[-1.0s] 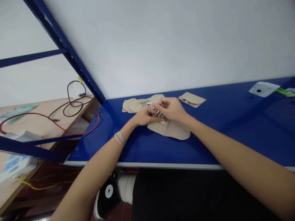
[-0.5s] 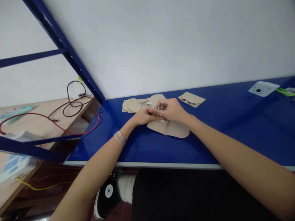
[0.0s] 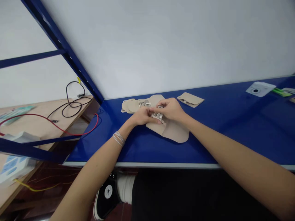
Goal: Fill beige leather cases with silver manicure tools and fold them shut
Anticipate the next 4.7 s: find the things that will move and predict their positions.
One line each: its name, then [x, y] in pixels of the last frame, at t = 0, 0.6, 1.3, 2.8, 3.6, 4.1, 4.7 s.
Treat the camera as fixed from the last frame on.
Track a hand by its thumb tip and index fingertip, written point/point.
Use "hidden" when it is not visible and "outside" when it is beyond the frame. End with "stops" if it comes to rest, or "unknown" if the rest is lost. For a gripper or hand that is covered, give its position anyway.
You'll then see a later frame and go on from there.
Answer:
bunch of silver manicure tools: [159, 113] [163, 107] [160, 110] [153, 106] [154, 108] [155, 112] [155, 113]
right hand: [150, 109]/[157, 112] [159, 98]/[165, 104] [154, 105]/[161, 109] [152, 107]/[154, 108] [154, 110]/[154, 109] [153, 111]/[154, 109] [155, 112]/[155, 110]

